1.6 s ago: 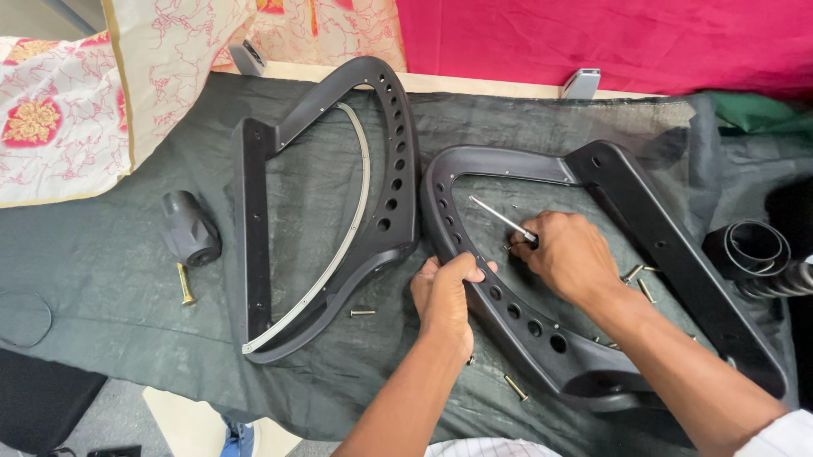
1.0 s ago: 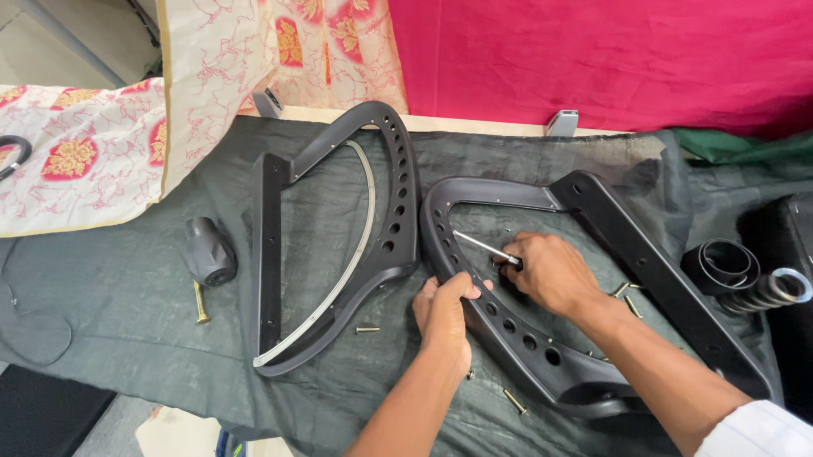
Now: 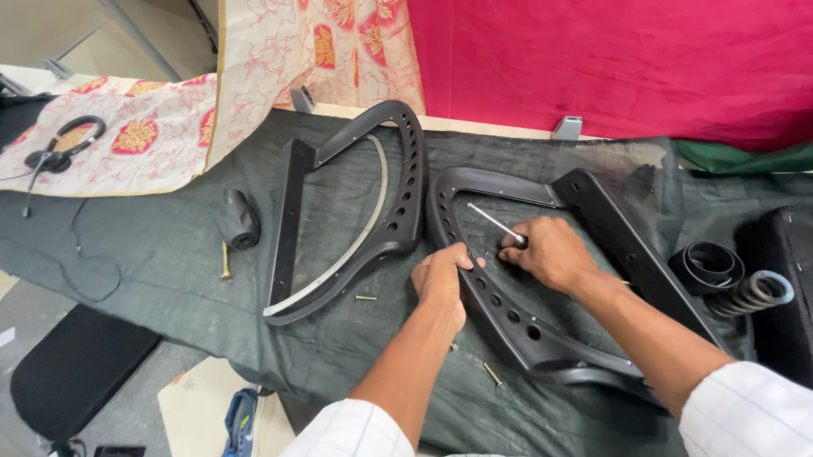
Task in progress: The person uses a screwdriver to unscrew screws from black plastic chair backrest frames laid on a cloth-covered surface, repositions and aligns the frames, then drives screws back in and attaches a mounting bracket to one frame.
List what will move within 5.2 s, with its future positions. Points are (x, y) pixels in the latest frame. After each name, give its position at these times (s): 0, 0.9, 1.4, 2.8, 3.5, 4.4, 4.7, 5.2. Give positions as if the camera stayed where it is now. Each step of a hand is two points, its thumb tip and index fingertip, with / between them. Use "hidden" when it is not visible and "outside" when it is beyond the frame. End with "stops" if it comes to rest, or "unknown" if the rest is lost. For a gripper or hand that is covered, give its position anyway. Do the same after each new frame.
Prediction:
black-handled screwdriver: (520, 239) (533, 235) (509, 231) (495, 248) (506, 249) (505, 246) (508, 247) (493, 250)
right hand: (507, 255)/(513, 247) (522, 250)/(524, 246) (505, 245)/(503, 237) (474, 259)/(473, 266) (475, 260)/(475, 262) (472, 257)/(481, 265) (483, 255)/(480, 264) (475, 255)/(475, 253)

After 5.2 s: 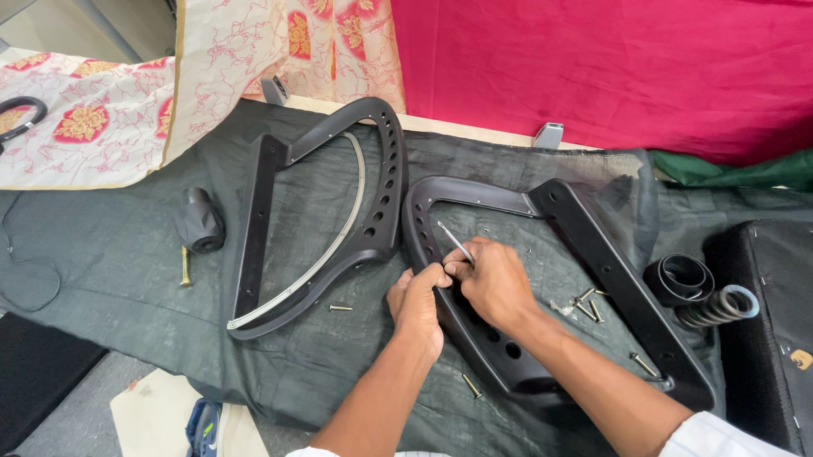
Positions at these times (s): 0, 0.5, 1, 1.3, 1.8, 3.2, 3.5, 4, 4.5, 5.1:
black-handled screwdriver: (471, 260) (474, 262) (481, 257) (467, 271) (487, 260) (587, 260) (648, 265) (564, 259) (547, 256) (534, 247)
right hand: (454, 266)/(453, 264) (454, 269)/(453, 269) (455, 266)/(456, 270) (454, 270)/(451, 266) (452, 273)/(450, 271) (607, 291)/(590, 260) (665, 269)/(692, 245) (595, 250)/(651, 238) (569, 246)/(620, 237) (547, 243)/(595, 213)

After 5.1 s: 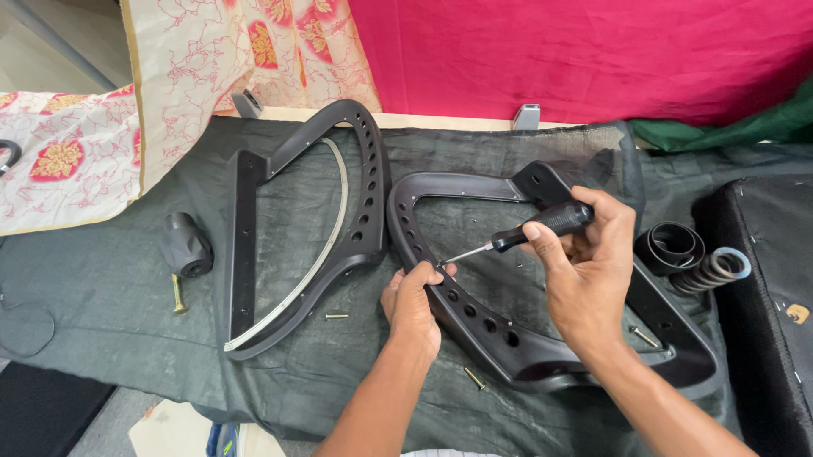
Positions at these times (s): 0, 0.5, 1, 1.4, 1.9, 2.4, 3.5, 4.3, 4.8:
black-handled screwdriver: (518, 235) (476, 219) (462, 213) (453, 213) (458, 212) (459, 222) (462, 222) (467, 220) (467, 230)
right hand: (530, 230)/(575, 195) (472, 218)/(485, 162) (458, 201)/(461, 143) (459, 195)/(449, 143) (468, 188)/(461, 135) (464, 203)/(460, 147) (455, 197)/(464, 153) (471, 212)/(458, 157) (466, 218)/(447, 161)

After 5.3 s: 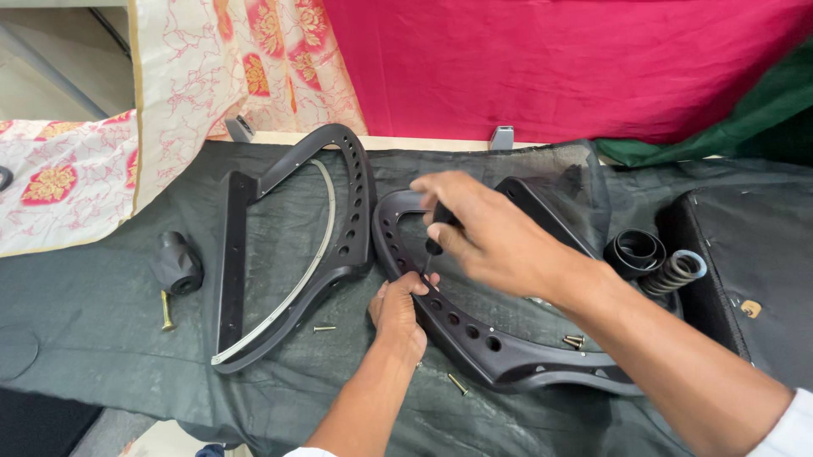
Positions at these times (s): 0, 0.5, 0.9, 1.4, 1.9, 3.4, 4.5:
black-handled screwdriver: (437, 236) (529, 222) (513, 270) (502, 282) stops
black chair frame with fitted silver trim: (453, 319) (452, 310) (454, 310) (485, 283) (569, 152) (624, 184) (590, 217)
left hand: (423, 285)/(413, 275) (423, 278)/(418, 268) (425, 278)/(421, 269) (466, 232)/(463, 231) (472, 193)/(489, 201) (431, 236)/(421, 218) (407, 237)/(395, 228)
right hand: (427, 233)/(413, 183) (527, 235)/(558, 226) (522, 299)/(541, 271) (489, 341)/(513, 278) (593, 205)/(631, 181) (624, 167)/(626, 191) (600, 220)/(579, 249)

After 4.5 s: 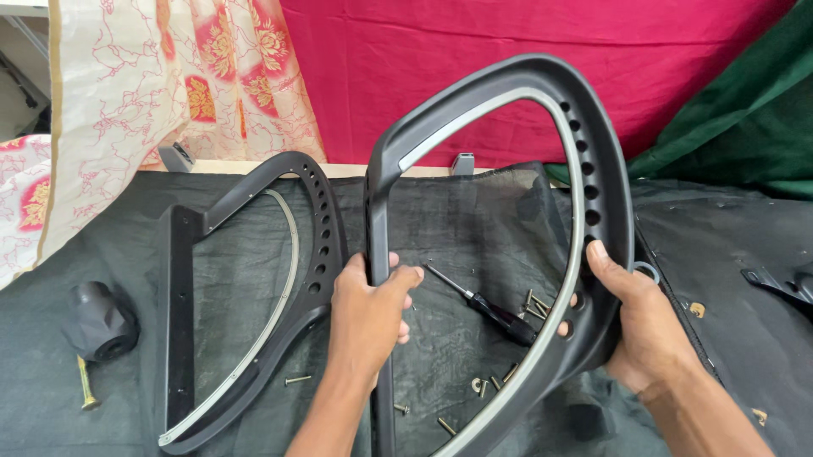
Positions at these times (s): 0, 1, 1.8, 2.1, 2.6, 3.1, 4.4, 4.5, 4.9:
black chair frame with fitted silver trim: (592, 241) (563, 276) (550, 277) (549, 279) (574, 280) (518, 262) (286, 286) (288, 285) (297, 279)
black chair frame with loose silver trim: (314, 287) (316, 287) (320, 282) (323, 283) (331, 291) (311, 203) (340, 198) (353, 207) (415, 238)
left hand: (417, 270)/(397, 260) (205, 370)/(171, 405) (202, 353)/(197, 406) (230, 369)/(195, 414) (227, 391)/(207, 410) (195, 344)/(176, 369) (246, 348)/(219, 355) (259, 354)/(229, 359) (299, 373)/(263, 367)
right hand: (596, 243)/(575, 270) (555, 280)/(536, 304) (544, 284)/(535, 312) (545, 290)/(536, 316) (567, 292)/(548, 314) (510, 271)/(502, 294) (318, 231)/(296, 261) (324, 219)/(294, 245) (441, 179)/(370, 199)

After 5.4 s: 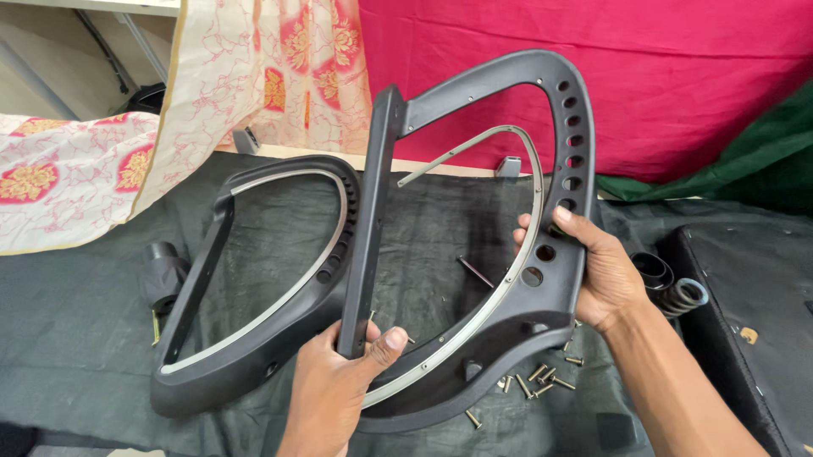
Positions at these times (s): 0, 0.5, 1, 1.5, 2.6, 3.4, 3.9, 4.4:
black-handled screwdriver: (480, 275) (480, 275) (480, 275) (556, 312) (653, 324) stops
black chair frame with loose silver trim: (532, 275) (579, 291) (585, 292) (534, 262) (546, 269) (592, 298) (592, 304) (587, 311)
left hand: (403, 332)/(382, 347) (423, 309)/(425, 334) (447, 316)/(446, 339) (405, 309)/(414, 328) (436, 321)/(441, 340) (454, 322)/(491, 359) (426, 289)/(461, 317) (406, 220)/(428, 245)
right hand: (558, 211)/(528, 216) (641, 229)/(596, 234) (639, 279)/(595, 286) (533, 326)/(544, 315) (555, 290)/(543, 311) (578, 359)/(573, 350) (579, 370)/(576, 362) (575, 376)/(572, 367)

